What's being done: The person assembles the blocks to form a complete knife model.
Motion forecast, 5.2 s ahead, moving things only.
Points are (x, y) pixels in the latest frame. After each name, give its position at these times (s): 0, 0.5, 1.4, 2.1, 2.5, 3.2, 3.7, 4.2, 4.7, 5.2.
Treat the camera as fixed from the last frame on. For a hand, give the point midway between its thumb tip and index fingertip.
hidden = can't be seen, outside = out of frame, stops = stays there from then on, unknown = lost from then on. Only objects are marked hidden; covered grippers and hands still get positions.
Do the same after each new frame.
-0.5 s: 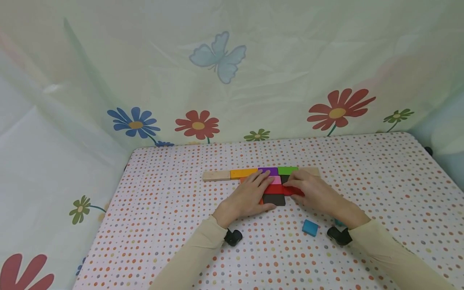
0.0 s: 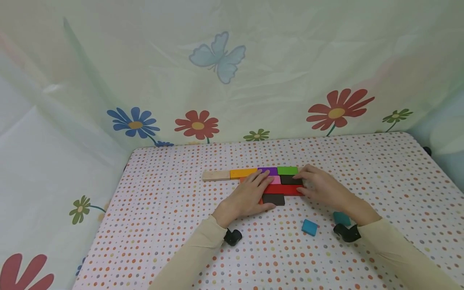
small teal-blue block: (341, 218) (341, 218) (342, 217) (310, 180) stops
right hand: (305, 185) (307, 187) (344, 219) (315, 182) (314, 183) (315, 183) (315, 183) (315, 183) (312, 194) (316, 231)

